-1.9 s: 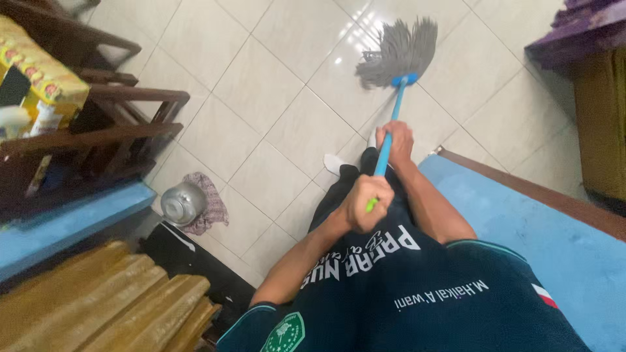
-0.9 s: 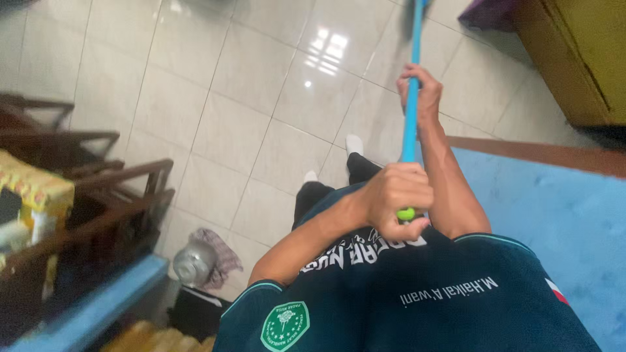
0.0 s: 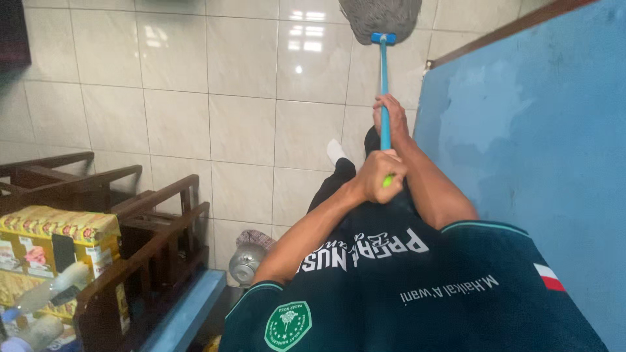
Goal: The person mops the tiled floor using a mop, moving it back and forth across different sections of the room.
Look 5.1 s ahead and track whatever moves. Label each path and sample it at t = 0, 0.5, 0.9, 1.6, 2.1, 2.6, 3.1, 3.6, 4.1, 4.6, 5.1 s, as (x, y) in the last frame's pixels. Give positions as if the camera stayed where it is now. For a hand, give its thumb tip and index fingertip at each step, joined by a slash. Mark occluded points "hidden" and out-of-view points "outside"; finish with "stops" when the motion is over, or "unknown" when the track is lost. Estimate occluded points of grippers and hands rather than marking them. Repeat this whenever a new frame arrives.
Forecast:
grey string mop with blue handle: (383, 44) (383, 81) (411, 78) (434, 131) (428, 173) (388, 211) (394, 208) (373, 228) (336, 225) (328, 190) (329, 139)
left hand: (399, 182)/(389, 182) (396, 222)/(386, 216) (417, 220)/(408, 218) (447, 268)/(435, 266) (438, 306)/(426, 300) (406, 347)/(392, 345) (377, 346)/(369, 339) outside outside (355, 321)/(347, 322) (368, 273)/(361, 273)
right hand: (376, 109)/(377, 103) (375, 133)/(375, 133) (390, 136)/(393, 139) (412, 172)/(411, 175) (409, 198)/(407, 202) (382, 232)/(383, 236) (374, 237)/(375, 237) (368, 244)/(367, 244) (343, 241)/(345, 243) (335, 213)/(338, 215) (338, 177)/(344, 173)

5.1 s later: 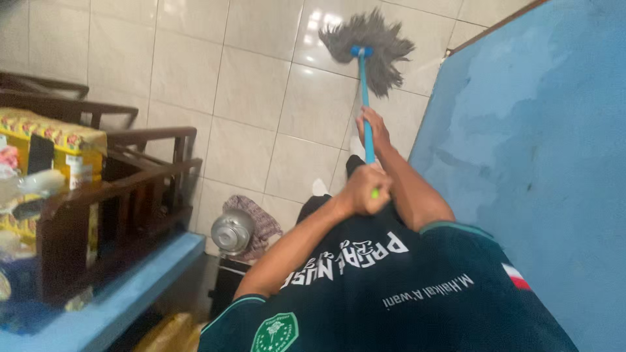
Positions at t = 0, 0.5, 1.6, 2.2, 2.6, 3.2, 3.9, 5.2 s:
grey string mop with blue handle: (362, 57) (343, 78) (284, 102) (369, 163) (410, 205) (431, 205) (438, 167) (401, 267)
left hand: (385, 193)/(377, 193) (407, 189)/(398, 195) (329, 222)/(322, 222) (363, 297)/(354, 292) outside/(385, 349) outside/(402, 348) (406, 313)/(401, 305) outside
right hand: (356, 120)/(362, 116) (348, 131)/(351, 134) (307, 146)/(309, 146) (364, 195)/(364, 199) (390, 241)/(388, 239) (398, 235)/(397, 239) (395, 204)/(399, 205) (378, 277)/(377, 282)

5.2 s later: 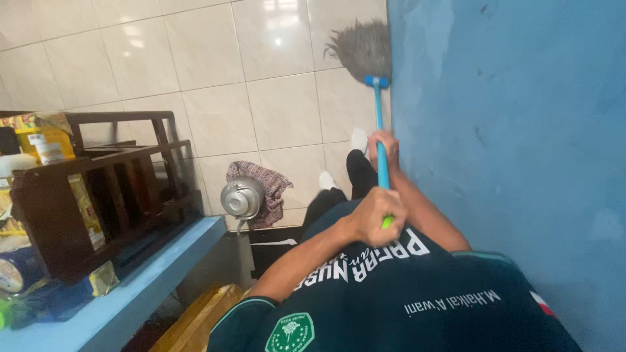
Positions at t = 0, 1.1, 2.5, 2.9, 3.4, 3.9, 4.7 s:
grey string mop with blue handle: (377, 86) (384, 109) (393, 166) (385, 106) (342, 144) (305, 129) (248, 67)
left hand: (396, 231)/(387, 227) (402, 256)/(392, 251) (419, 304)/(406, 302) (417, 280)/(410, 275) (400, 297)/(391, 294) (343, 249)/(337, 253) (313, 224)/(308, 225)
right hand: (372, 138)/(374, 145) (374, 154)/(378, 160) (383, 189)/(383, 196) (377, 171)/(382, 170) (351, 183)/(355, 186) (320, 157)/(325, 158) (284, 129)/(291, 122)

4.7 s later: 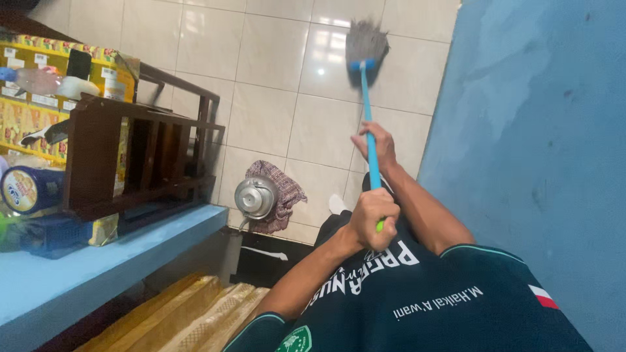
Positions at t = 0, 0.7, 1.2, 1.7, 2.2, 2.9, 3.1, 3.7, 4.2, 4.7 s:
grey string mop with blue handle: (363, 70) (360, 33) (346, 38) (330, 88) (305, 92) (317, 118) (316, 127) (331, 115) (338, 105) (338, 117)
left hand: (391, 224)/(383, 224) (409, 132)/(402, 143) (423, 140)/(414, 142) (383, 163)/(378, 177) (353, 200)/(343, 205) (341, 240)/(329, 239) (338, 251)/(329, 251) (346, 234)/(336, 234) (357, 225)/(349, 223) (363, 229)/(353, 228)
right hand: (355, 137)/(364, 133) (361, 106)/(366, 98) (363, 103)/(363, 99) (341, 134)/(344, 132) (322, 143)/(327, 134) (329, 164)/(332, 163) (327, 170)/(332, 173) (332, 162)/(337, 158) (340, 149)/(344, 145) (344, 156)/(346, 156)

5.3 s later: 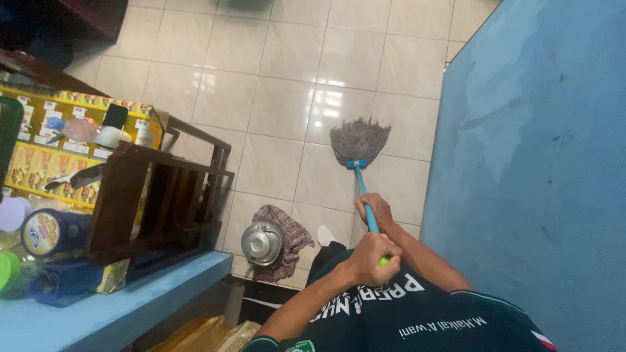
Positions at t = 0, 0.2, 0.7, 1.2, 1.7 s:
left hand: (395, 261)/(381, 264) (393, 266)/(382, 266) (382, 281)/(371, 283) (377, 278)/(366, 281) (378, 271)/(368, 274)
right hand: (357, 203)/(362, 201) (360, 198)/(361, 198) (356, 212)/(358, 214) (350, 211)/(356, 214) (352, 205)/(358, 205)

